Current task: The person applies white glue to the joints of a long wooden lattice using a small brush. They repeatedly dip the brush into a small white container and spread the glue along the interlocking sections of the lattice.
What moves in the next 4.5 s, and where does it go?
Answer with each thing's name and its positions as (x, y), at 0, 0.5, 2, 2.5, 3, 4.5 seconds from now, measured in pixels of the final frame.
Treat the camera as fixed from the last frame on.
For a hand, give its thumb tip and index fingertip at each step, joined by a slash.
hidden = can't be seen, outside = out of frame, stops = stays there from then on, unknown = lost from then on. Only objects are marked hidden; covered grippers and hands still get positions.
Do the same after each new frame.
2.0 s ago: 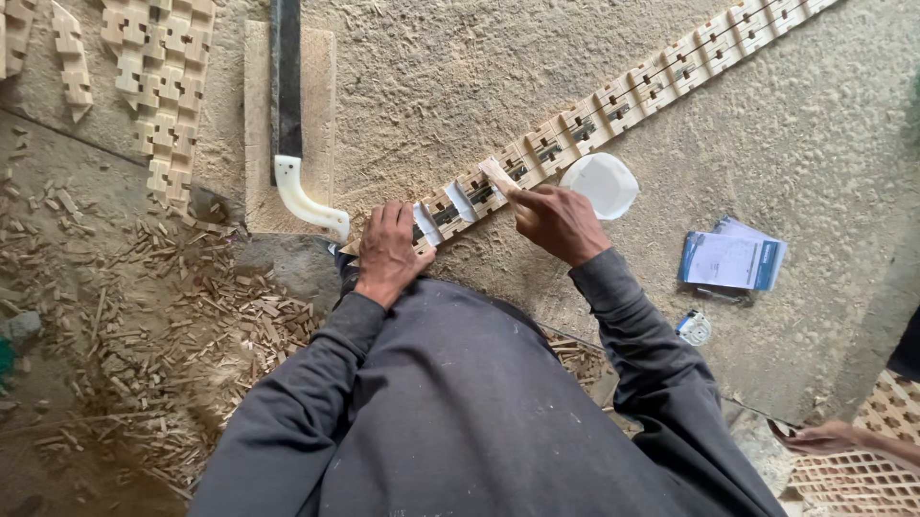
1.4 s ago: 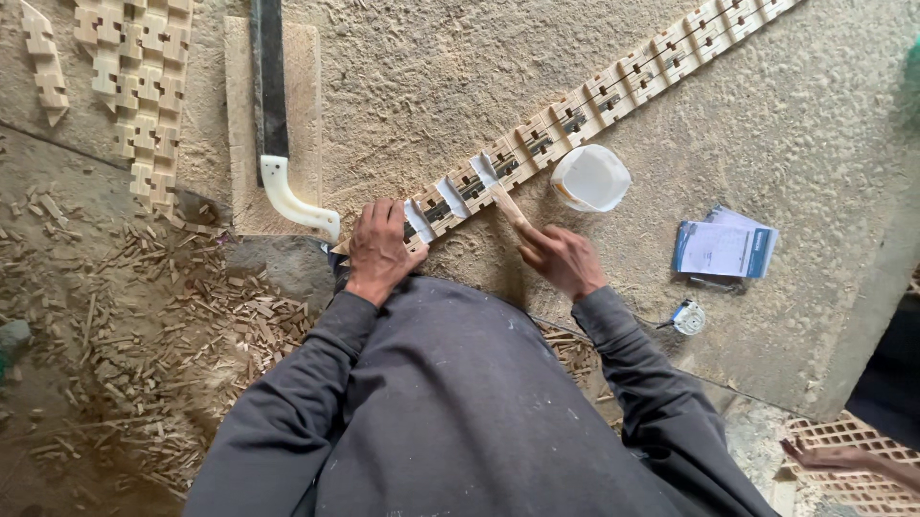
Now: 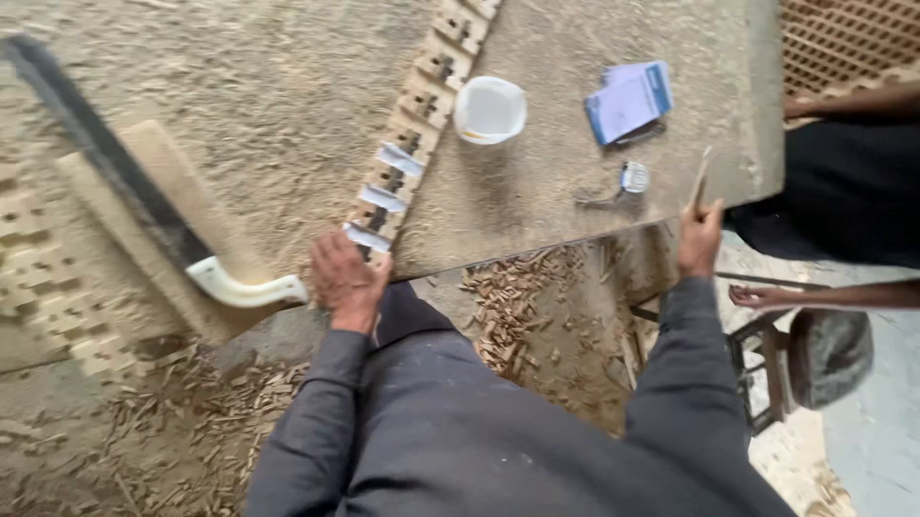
flat wooden glue stick: (701, 184) (586, 129) (610, 30) (579, 33) (594, 70) (451, 174)
long notched wooden lattice strip: (436, 75) (436, 75) (436, 75) (455, 79) (447, 80) (466, 39)
left hand: (385, 260)/(341, 233) (386, 258)/(345, 241) (376, 305)/(335, 295) (404, 307)/(338, 290) (422, 259)/(356, 239) (404, 235)/(365, 213)
right hand: (689, 201)/(704, 201) (554, 161)/(554, 165) (626, 56)/(621, 52) (586, 37)/(591, 39) (614, 78)/(618, 86) (483, 195)/(463, 184)

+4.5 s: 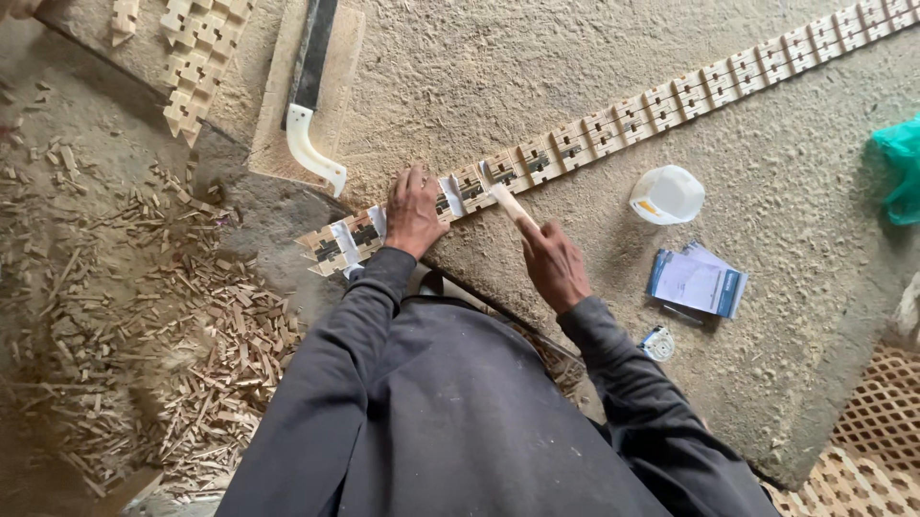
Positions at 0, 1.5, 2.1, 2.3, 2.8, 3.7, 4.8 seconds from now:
flat wooden glue stick: (515, 210) (694, 214) (686, 213) (689, 219) (518, 202) (496, 190) (492, 180)
right hand: (526, 245)/(517, 224) (706, 220)/(697, 225) (697, 222)/(695, 224) (690, 246)/(689, 243) (541, 220)/(535, 209) (509, 229)/(506, 209) (504, 214)/(499, 198)

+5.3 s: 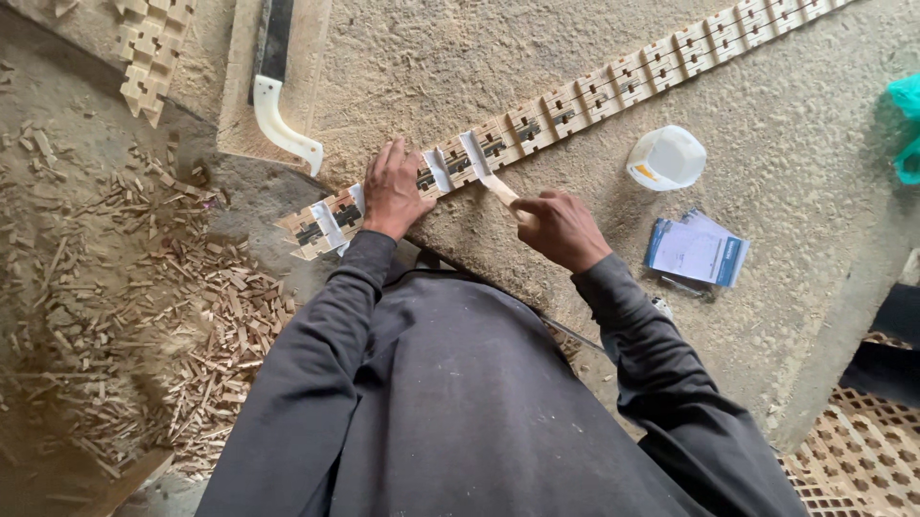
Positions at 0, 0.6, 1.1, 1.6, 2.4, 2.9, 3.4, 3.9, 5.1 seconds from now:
flat wooden glue stick: (505, 194) (519, 141) (514, 150) (520, 166) (696, 175) (682, 174) (673, 166) (636, 190) (493, 185)
left hand: (430, 203)/(416, 158) (427, 204)/(413, 159) (427, 204)/(412, 159) (427, 204)/(412, 159) (404, 214)/(383, 182) (412, 241)/(380, 163) (431, 233)/(400, 154) (459, 212)/(435, 149) (462, 193)/(449, 164)
right hand: (519, 228)/(511, 210) (525, 174)/(523, 154) (524, 196)/(521, 175) (534, 215)/(529, 190) (719, 203)/(716, 187) (697, 184)/(688, 187) (687, 178)/(682, 172) (654, 206)/(652, 193) (507, 228)/(500, 209)

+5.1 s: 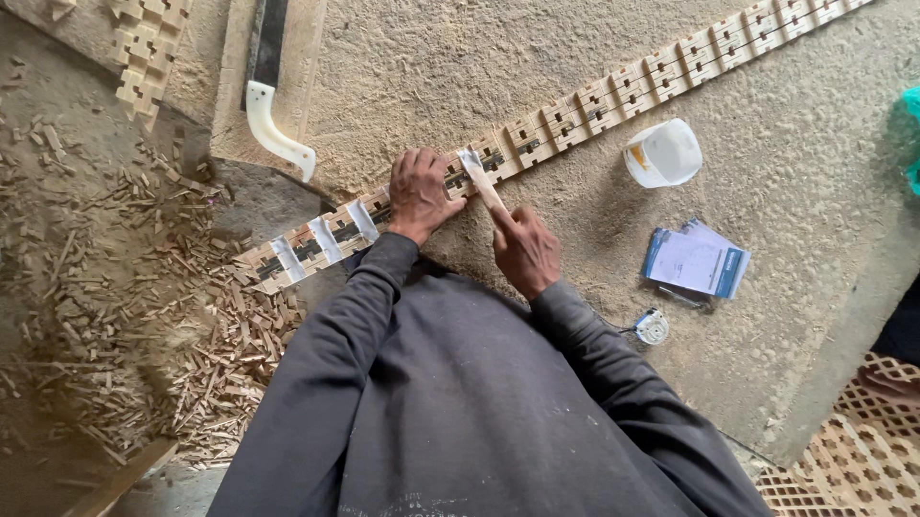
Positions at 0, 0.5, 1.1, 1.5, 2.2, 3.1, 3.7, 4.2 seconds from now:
flat wooden glue stick: (486, 191) (500, 209) (478, 169) (489, 193) (524, 164) (524, 185) (593, 190) (693, 177)
long notched wooden lattice strip: (597, 106) (597, 106) (597, 106) (597, 106) (597, 106) (597, 106) (599, 108) (568, 127)
left hand: (456, 197)/(443, 168) (456, 199)/(442, 169) (460, 196)/(441, 170) (456, 196)/(442, 170) (455, 198)/(440, 167) (455, 197)/(440, 170) (454, 201)/(439, 172) (420, 230)/(404, 187)
right hand: (500, 234)/(492, 215) (518, 253)/(508, 230) (491, 204)/(487, 186) (503, 230)/(499, 211) (532, 196)/(531, 175) (530, 230)/(530, 209) (583, 229)/(594, 208) (707, 183)/(703, 176)

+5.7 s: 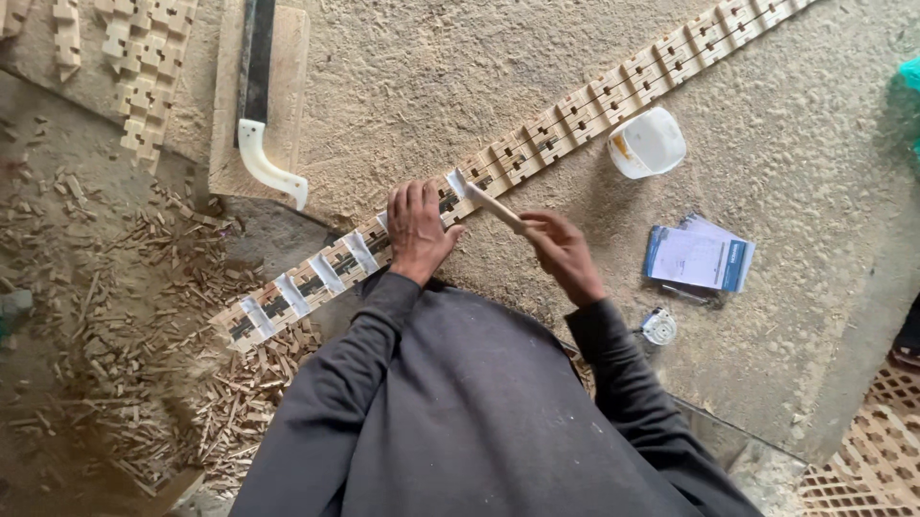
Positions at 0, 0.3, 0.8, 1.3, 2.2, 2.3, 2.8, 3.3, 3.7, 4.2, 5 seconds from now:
flat wooden glue stick: (497, 210) (476, 195) (476, 201) (496, 222) (481, 205) (486, 212) (523, 196) (507, 171) (515, 190) (522, 199) (608, 179)
right hand: (528, 232)/(524, 217) (497, 223)/(489, 211) (494, 244)/(488, 230) (514, 267)/(506, 248) (502, 247)/(491, 229) (507, 255)/(496, 236) (534, 234)/(530, 214) (521, 208)/(515, 187) (528, 235)/(525, 215) (536, 238)/(532, 224) (609, 215)/(612, 199)

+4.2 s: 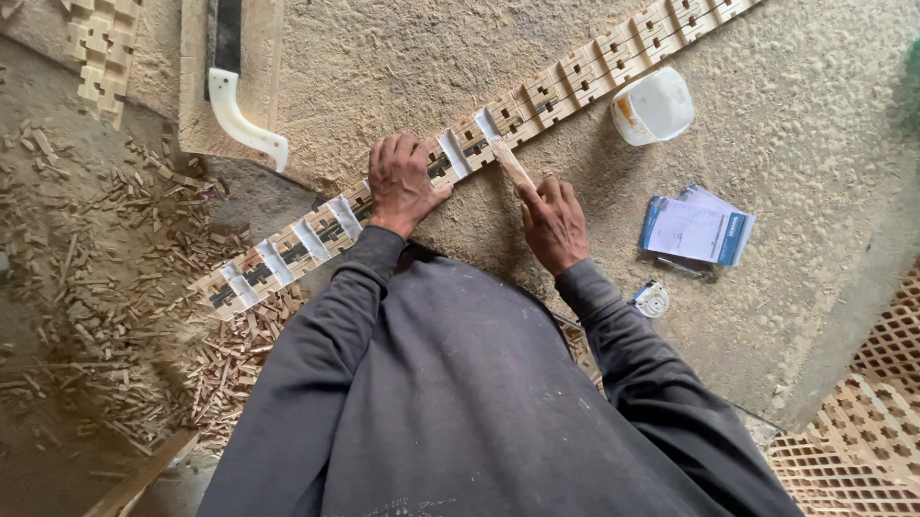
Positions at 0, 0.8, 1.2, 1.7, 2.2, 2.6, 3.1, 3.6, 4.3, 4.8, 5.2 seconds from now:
flat wooden glue stick: (513, 168) (604, 149) (682, 123) (668, 118) (553, 174) (478, 162) (471, 170) (489, 197) (467, 157) (485, 191) (509, 188)
long notched wooden lattice strip: (546, 96) (546, 96) (513, 119) stops
left hand: (447, 186)/(423, 156) (451, 184)/(421, 150) (419, 208)/(388, 173) (437, 222)/(395, 155) (447, 199)/(419, 148) (452, 186)/(426, 156) (456, 182)/(429, 156) (457, 182)/(429, 155) (453, 179)/(430, 155) (456, 184)/(429, 159) (453, 187)/(428, 159)
right hand: (527, 210)/(522, 194) (603, 187)/(607, 170) (702, 137)/(694, 130) (684, 134)/(682, 129) (578, 192)/(577, 182) (496, 182)/(491, 172) (494, 214)/(494, 207) (510, 240)/(508, 223) (488, 193)/(487, 179) (507, 233)/(503, 219) (524, 228)/(523, 214)

